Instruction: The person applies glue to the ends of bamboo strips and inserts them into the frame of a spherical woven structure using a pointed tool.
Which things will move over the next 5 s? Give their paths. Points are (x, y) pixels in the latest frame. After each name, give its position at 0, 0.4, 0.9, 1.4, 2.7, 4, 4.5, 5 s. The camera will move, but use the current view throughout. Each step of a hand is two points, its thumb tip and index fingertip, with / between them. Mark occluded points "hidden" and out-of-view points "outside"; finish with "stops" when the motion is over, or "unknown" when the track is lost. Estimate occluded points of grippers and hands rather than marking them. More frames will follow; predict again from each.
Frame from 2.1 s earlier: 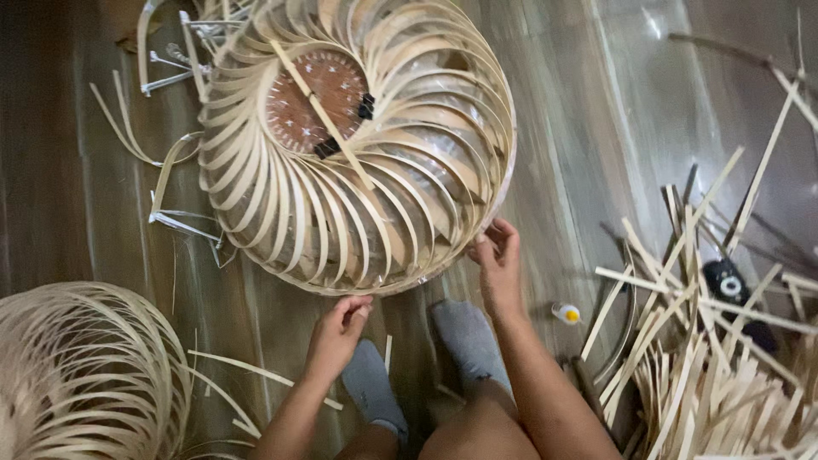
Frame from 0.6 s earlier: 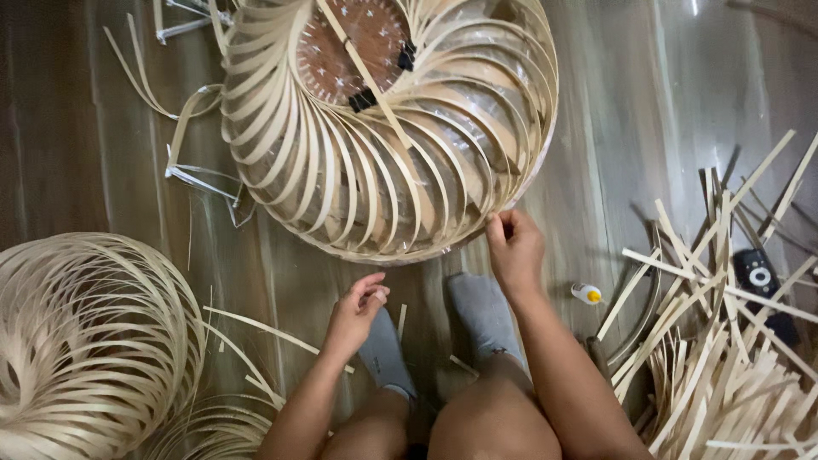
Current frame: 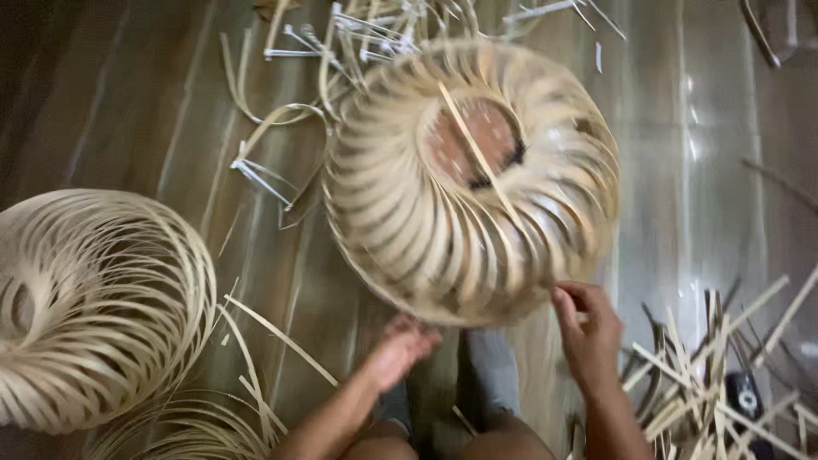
woven bamboo lampshade on a mold with a wooden center disc: (470, 181) (458, 230) (422, 236) (437, 236) (452, 227) (454, 219) (460, 233) (454, 241)
short flat bamboo stick: (477, 151) (475, 206) (454, 212) (454, 212) (454, 212) (574, 390) (563, 393) (563, 393)
black binder clip: (481, 181) (481, 181) (481, 181) (461, 245) hidden hidden hidden hidden
left hand: (418, 330)/(417, 322) (396, 393)/(405, 387) (400, 318)/(401, 287) (457, 305)/(437, 248) (457, 300)/(452, 250) (458, 296)/(449, 246) (459, 303)/(445, 250) (466, 303)/(449, 247)
right hand: (556, 291)/(555, 284) (518, 284)/(515, 273) (475, 277)/(477, 241) (453, 254)/(450, 227) (500, 203)/(517, 218) (590, 432)/(598, 434) outside (650, 433)/(657, 418)

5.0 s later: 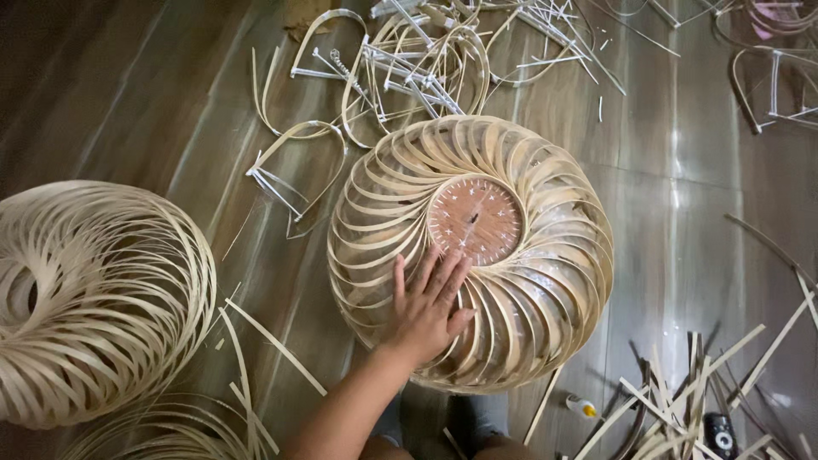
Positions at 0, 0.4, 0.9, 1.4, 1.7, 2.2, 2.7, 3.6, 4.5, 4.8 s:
woven bamboo lampshade on a mold with a wooden center disc: (470, 253) (472, 250) (462, 238) (467, 235) (467, 234) (477, 240) (480, 238) (459, 223) stops
large pointed knife with a dark handle: hidden (611, 277) (557, 186) (533, 155) (560, 212) (668, 311) (633, 191) (486, 136) (514, 144) (543, 121)
left hand: (475, 311)/(466, 258) (486, 307)/(475, 254) (494, 301)/(480, 249) (494, 302)/(483, 249) (496, 301)/(485, 249) (497, 263)/(494, 248) (502, 259)/(495, 251) (493, 246)/(496, 239) (502, 246)/(493, 239) (499, 243)/(495, 240)
right hand: (621, 439)/(626, 425) (605, 304)/(611, 271) (529, 198)/(539, 174) (500, 175)/(508, 155) (546, 212)/(563, 199) (664, 322)/(660, 308) (600, 206)/(602, 187) (462, 147)/(481, 142) (493, 165)/(510, 155) (516, 129)/(531, 140)

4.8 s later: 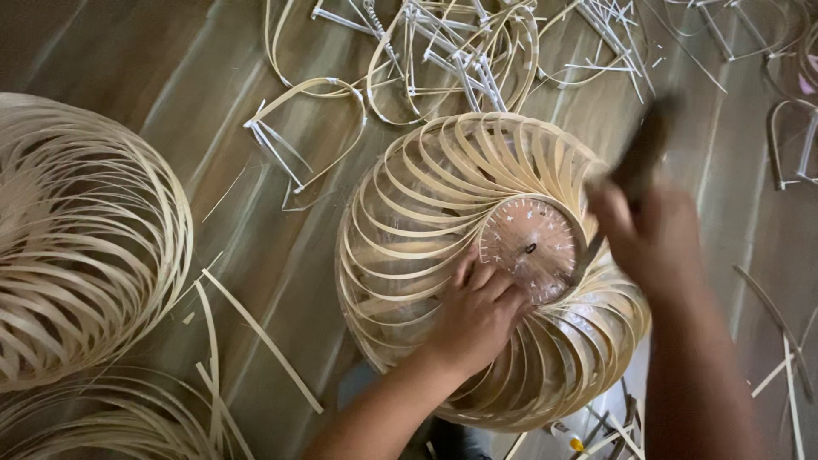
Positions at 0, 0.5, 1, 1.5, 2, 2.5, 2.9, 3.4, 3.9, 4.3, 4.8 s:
woven bamboo lampshade on a mold with a wooden center disc: (493, 268) (486, 268) (484, 264) (495, 265) (493, 280) (489, 279) (504, 284) (485, 280) (515, 284) (508, 293) (501, 298)
large pointed knife with a dark handle: (620, 192) (597, 175) (594, 167) (690, 252) (618, 188) (600, 214) (634, 417) (629, 329) (632, 415) (629, 375) (775, 347)
left hand: (527, 306)/(521, 298) (522, 308)/(521, 298) (519, 302)/(522, 297) (530, 307)/(525, 300) (508, 282)/(506, 270) (334, 249)/(322, 239) (346, 256)/(342, 243) (341, 358)/(337, 342) (327, 271)/(335, 267) (350, 329)/(358, 318) (363, 364)/(367, 346)
right hand: (587, 191)/(594, 204) (569, 146)/(579, 165) (575, 126)/(584, 152) (658, 238)/(647, 243) (581, 208)/(579, 210) (547, 262)/(552, 234) (606, 430)/(638, 390) (613, 339)/(635, 315) (634, 409)/(654, 395) (608, 386)/(643, 359) (723, 349)/(758, 339)

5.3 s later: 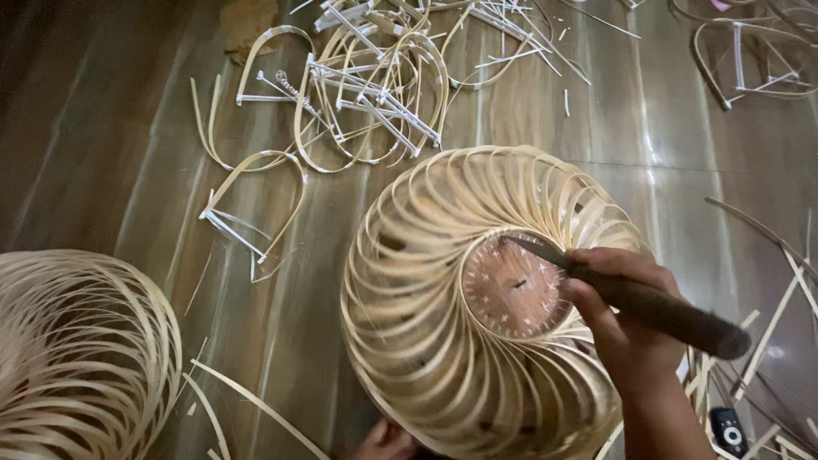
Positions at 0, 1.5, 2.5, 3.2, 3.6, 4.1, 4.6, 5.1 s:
woven bamboo lampshade on a mold with a wooden center disc: (498, 304) (502, 302) (486, 317) (492, 315) (490, 313) (494, 317) (494, 313) (496, 310)
large pointed knife with a dark handle: (620, 294) (529, 335) (637, 314) (565, 342) (633, 339) (583, 320) (595, 301) (581, 333)
left hand: (410, 420)/(405, 398) (375, 391)/(381, 369) (393, 429)/(398, 417) (396, 434)/(394, 417) (394, 431)/(394, 413) (399, 431)/(403, 418) stops
right hand: (565, 285)/(593, 259) (519, 367)/(521, 340) (579, 291)/(590, 278) (569, 356)/(557, 335) (629, 324)/(616, 314) (544, 318)/(544, 301) (545, 290)/(542, 286) (560, 327)/(556, 325)

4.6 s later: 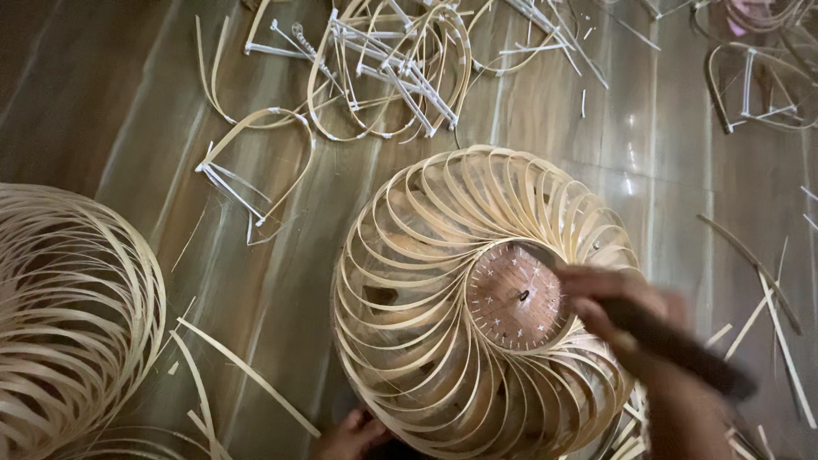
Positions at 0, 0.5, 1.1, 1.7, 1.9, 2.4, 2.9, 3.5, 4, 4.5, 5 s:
large pointed knife with a dark handle: (626, 319) (609, 350) (606, 302) (598, 293) (592, 293) (544, 332) (591, 347) (623, 262) (613, 310) (608, 318) (541, 330)
right hand: (576, 302)/(571, 296) (587, 342)/(582, 338) (551, 297)/(538, 283) (548, 295)/(532, 272) (545, 297)/(530, 276) (521, 332)/(522, 324) (562, 344)/(561, 337) (572, 262)/(559, 258) (589, 297)/(577, 294) (582, 305)/(574, 299) (523, 335)/(511, 330)

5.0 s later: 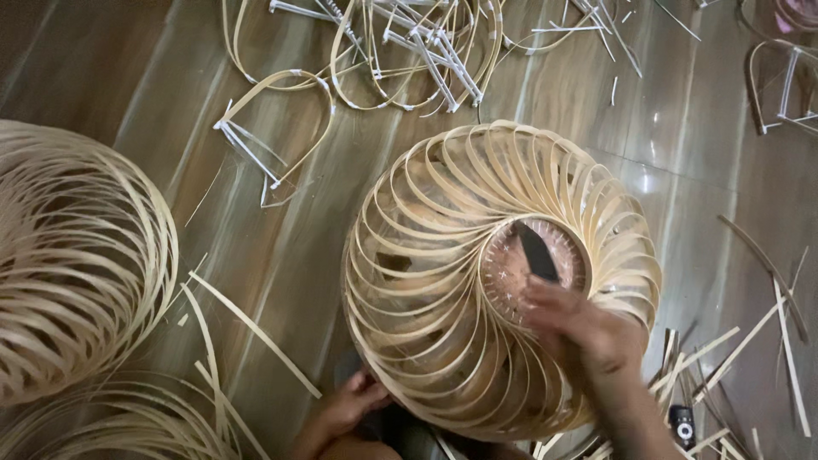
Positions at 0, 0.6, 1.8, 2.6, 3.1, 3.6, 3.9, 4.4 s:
woven bamboo lampshade on a mold with a wooden center disc: (501, 281) (497, 278) (499, 271) (501, 260) (494, 261) (476, 251) (460, 241) (449, 233)
large pointed knife with a dark handle: (562, 319) (574, 338) (573, 325) (567, 317) (753, 415) hidden hidden hidden
small flat metal blade tool: hidden hidden hidden hidden hidden hidden (577, 415) (565, 393)
left hand: (384, 384)/(389, 366) (381, 380)/(384, 365) (386, 373)/(391, 361) (385, 370)/(386, 353) (385, 364)/(386, 351) (339, 336)/(335, 320) (339, 332)/(334, 317) (334, 329)/(329, 318)
right hand: (543, 322)/(530, 317) (550, 324)/(547, 316) (545, 303)/(551, 298) (547, 300)/(550, 292) (715, 419)/(712, 408) outside/(644, 442) (579, 443)/(573, 434) (566, 395)/(552, 402)

